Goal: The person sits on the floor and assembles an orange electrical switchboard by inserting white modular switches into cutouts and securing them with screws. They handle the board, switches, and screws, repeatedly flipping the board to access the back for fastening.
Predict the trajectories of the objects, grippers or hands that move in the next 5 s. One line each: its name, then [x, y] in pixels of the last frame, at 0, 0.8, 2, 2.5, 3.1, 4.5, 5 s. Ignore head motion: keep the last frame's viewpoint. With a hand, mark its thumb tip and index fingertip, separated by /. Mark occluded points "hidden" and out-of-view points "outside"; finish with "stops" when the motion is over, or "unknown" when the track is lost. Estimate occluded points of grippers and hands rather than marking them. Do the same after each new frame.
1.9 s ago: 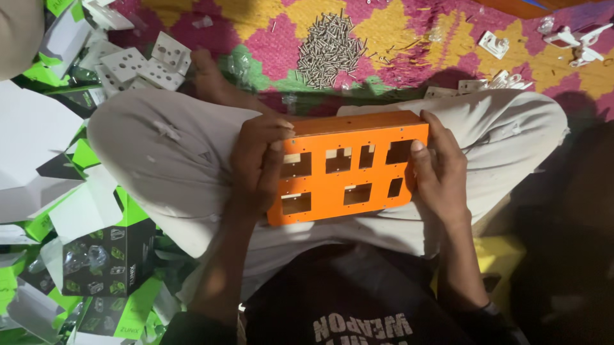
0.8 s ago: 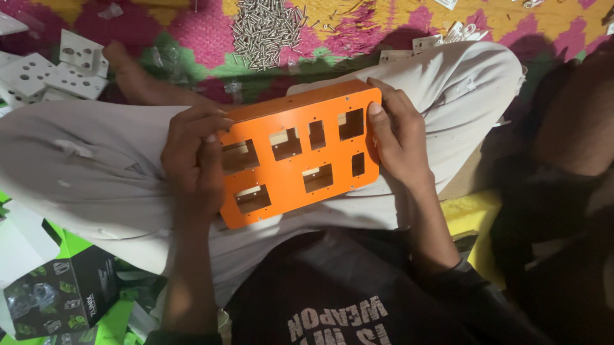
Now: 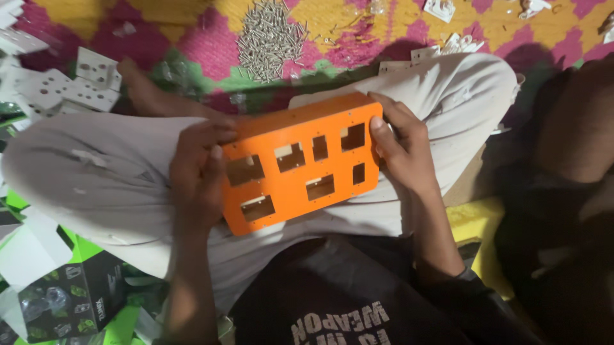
orange faceplate with cutouts: [299, 170] [308, 173] [307, 169] [302, 171] [297, 171] [283, 85] [292, 130]
wooden switchboard box: [297, 116] [303, 125] [302, 119] [299, 119] [294, 121] [305, 77] [321, 117]
white switch module with red center: hidden hidden hidden hidden hidden [351, 120] [348, 139]
left hand: [220, 145]/[228, 132] [228, 162]/[235, 153] [211, 151]/[222, 132] [206, 151]/[224, 138] [199, 150]/[218, 131] [195, 162]/[215, 135] [197, 147]/[193, 113]
right hand: [373, 119]/[368, 97] [380, 124]/[372, 101] [381, 118]/[373, 92] [376, 121]/[378, 81] [371, 117]/[372, 81] [324, 131]/[325, 95] [350, 162]/[330, 123]

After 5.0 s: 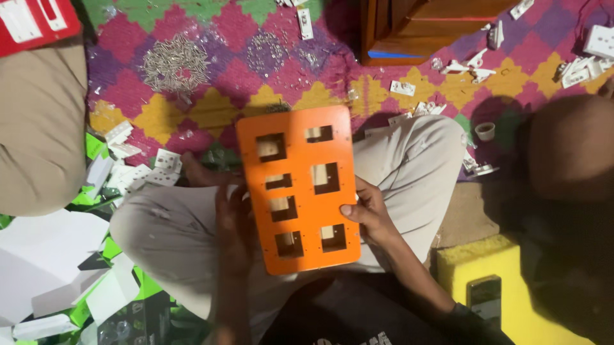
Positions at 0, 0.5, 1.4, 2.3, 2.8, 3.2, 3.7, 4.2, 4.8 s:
orange faceplate with cutouts: [300, 190] [290, 207] [307, 218] [314, 225] [335, 256] [359, 281] [366, 294] [371, 303] [324, 199]
wooden switchboard box: [321, 177] [307, 196] [306, 156] [310, 167] [333, 220] [350, 259] [355, 271] [359, 279] [298, 233]
white switch module with red center: [345, 192] [347, 206] hidden hidden [395, 214] [410, 240] [413, 244] [422, 252] hidden
left hand: [232, 209]/[230, 185] [267, 216]/[239, 187] [284, 225]/[264, 190] [288, 238]/[268, 204] [300, 274]/[292, 244] [294, 297]/[297, 253] [295, 315]/[300, 262] [304, 324]/[293, 261] [298, 192]/[285, 138]
right hand: [344, 209]/[329, 182] [329, 226]/[322, 192] [362, 176]/[341, 156] [364, 164]/[341, 157] [386, 226]/[371, 197] [406, 263]/[390, 220] [409, 275]/[393, 231] [419, 280]/[405, 236] [371, 151]/[361, 142]

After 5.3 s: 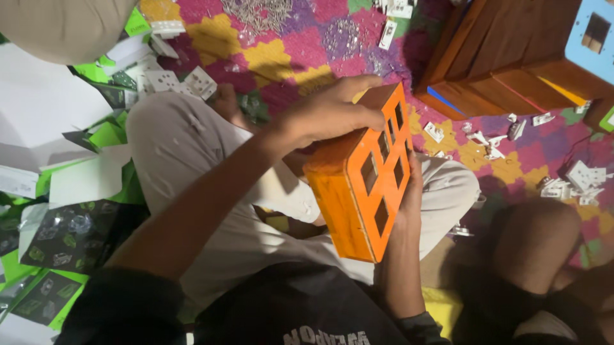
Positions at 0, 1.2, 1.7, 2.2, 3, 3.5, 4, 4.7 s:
orange faceplate with cutouts: [383, 172] [341, 164] [341, 165] [336, 169] [322, 179] [386, 165] [343, 170] [329, 179]
wooden switchboard box: [343, 187] [329, 159] [330, 160] [326, 165] [316, 170] [315, 188] [293, 203] [320, 162]
left hand: [383, 122]/[385, 79] [325, 146]/[343, 109] [322, 147]/[342, 106] [320, 149]/[340, 115] [316, 141]/[335, 132] [308, 104]/[332, 105] [335, 145]/[348, 126] [270, 160]/[260, 128]
right hand: [411, 153]/[394, 139] [400, 163]/[409, 148] [399, 162]/[411, 145] [391, 168]/[408, 151] [337, 191]/[373, 154] [393, 200]/[363, 183] [328, 211]/[304, 192] [375, 147]/[386, 119]

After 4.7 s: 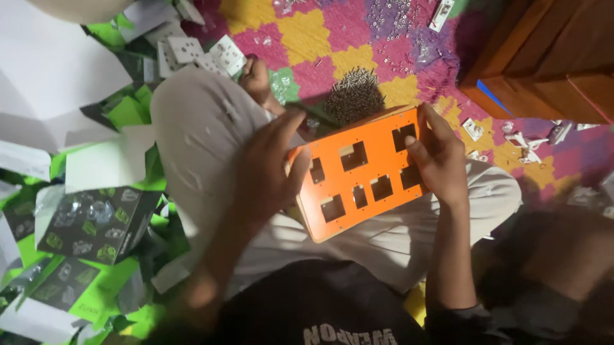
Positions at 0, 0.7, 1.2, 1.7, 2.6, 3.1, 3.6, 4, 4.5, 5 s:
orange faceplate with cutouts: [361, 174] [353, 178] [351, 184] [348, 188] [343, 194] [343, 192] [349, 174] [350, 161] [362, 162] [428, 205]
wooden switchboard box: [353, 155] [354, 162] [351, 167] [348, 171] [343, 174] [342, 173] [350, 152] [347, 136] [363, 140] [402, 200]
left hand: [304, 152]/[296, 115] [313, 146]/[311, 111] [310, 147]/[312, 123] [309, 148]/[314, 128] [302, 149]/[305, 133] [301, 148]/[304, 132] [307, 132]/[304, 87] [292, 114]/[300, 86] [314, 116]/[317, 77] [480, 229]/[501, 111]
right hand: [411, 141]/[425, 111] [429, 158]/[424, 140] [451, 168]/[418, 146] [434, 166]/[415, 152] [431, 159]/[401, 157] [425, 156]/[402, 153] [438, 145]/[419, 135] [455, 161]/[437, 135] [451, 169]/[426, 148] [438, 159]/[420, 143]

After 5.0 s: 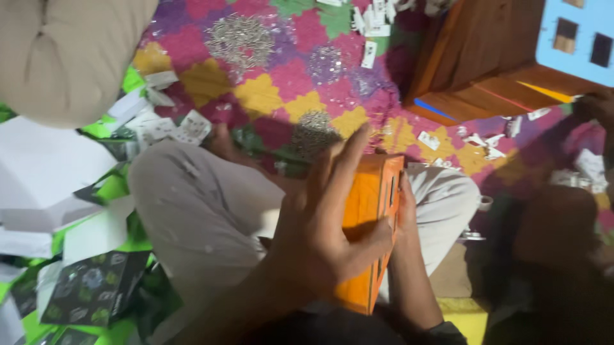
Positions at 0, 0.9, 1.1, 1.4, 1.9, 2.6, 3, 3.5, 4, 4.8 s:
orange faceplate with cutouts: [388, 216] [386, 230] [377, 224] [331, 212] [311, 223] [276, 234] [274, 234] [281, 231] [280, 237] [284, 245]
wooden switchboard box: [365, 216] [362, 183] [353, 173] [349, 149] [398, 239] [357, 245] [355, 246] [370, 238] [361, 249] [364, 263]
left hand: [391, 223]/[363, 128] [373, 231]/[380, 175] [344, 225]/[356, 174] [256, 171]/[254, 132] [248, 178]/[248, 142] [225, 172]/[234, 142] [225, 170]/[231, 137] [226, 171]/[232, 139] [229, 173]/[240, 144] [229, 167]/[238, 139]
right hand: [404, 174]/[386, 163] [413, 184]/[419, 158] [424, 181]/[427, 157] [436, 225]/[447, 169] [401, 248]/[430, 165] [349, 254]/[370, 179] [341, 264]/[368, 187] [352, 257]/[375, 194] [344, 261]/[352, 183] [330, 275]/[353, 206]

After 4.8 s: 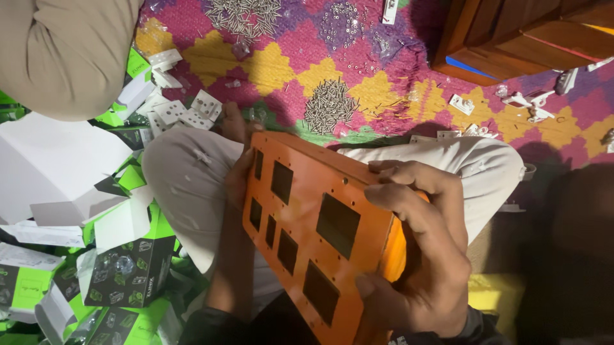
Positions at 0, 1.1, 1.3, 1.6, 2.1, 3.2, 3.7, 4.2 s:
orange faceplate with cutouts: [305, 231] [317, 204] [320, 202] [334, 204] [364, 214] [369, 193] [268, 133] [330, 159]
wooden switchboard box: [391, 247] [388, 238] [397, 237] [334, 135] [369, 155] [371, 135] [256, 111] [323, 144]
white switch module with red center: hidden hidden hidden hidden hidden hidden [357, 214] [408, 210]
left hand: [244, 148]/[251, 117] [262, 147]/[274, 128] [264, 145]/[276, 127] [256, 141]/[269, 121] [289, 202]/[289, 174] [303, 186]/[308, 155] [200, 151]/[170, 120] [275, 169]/[262, 135]
right hand: [354, 269]/[378, 194] [394, 204]/[391, 155] [395, 198]/[396, 154] [420, 191]/[414, 134] [496, 142]/[447, 119] [466, 125]/[428, 114] [362, 224]/[355, 202] [413, 215]/[415, 198]

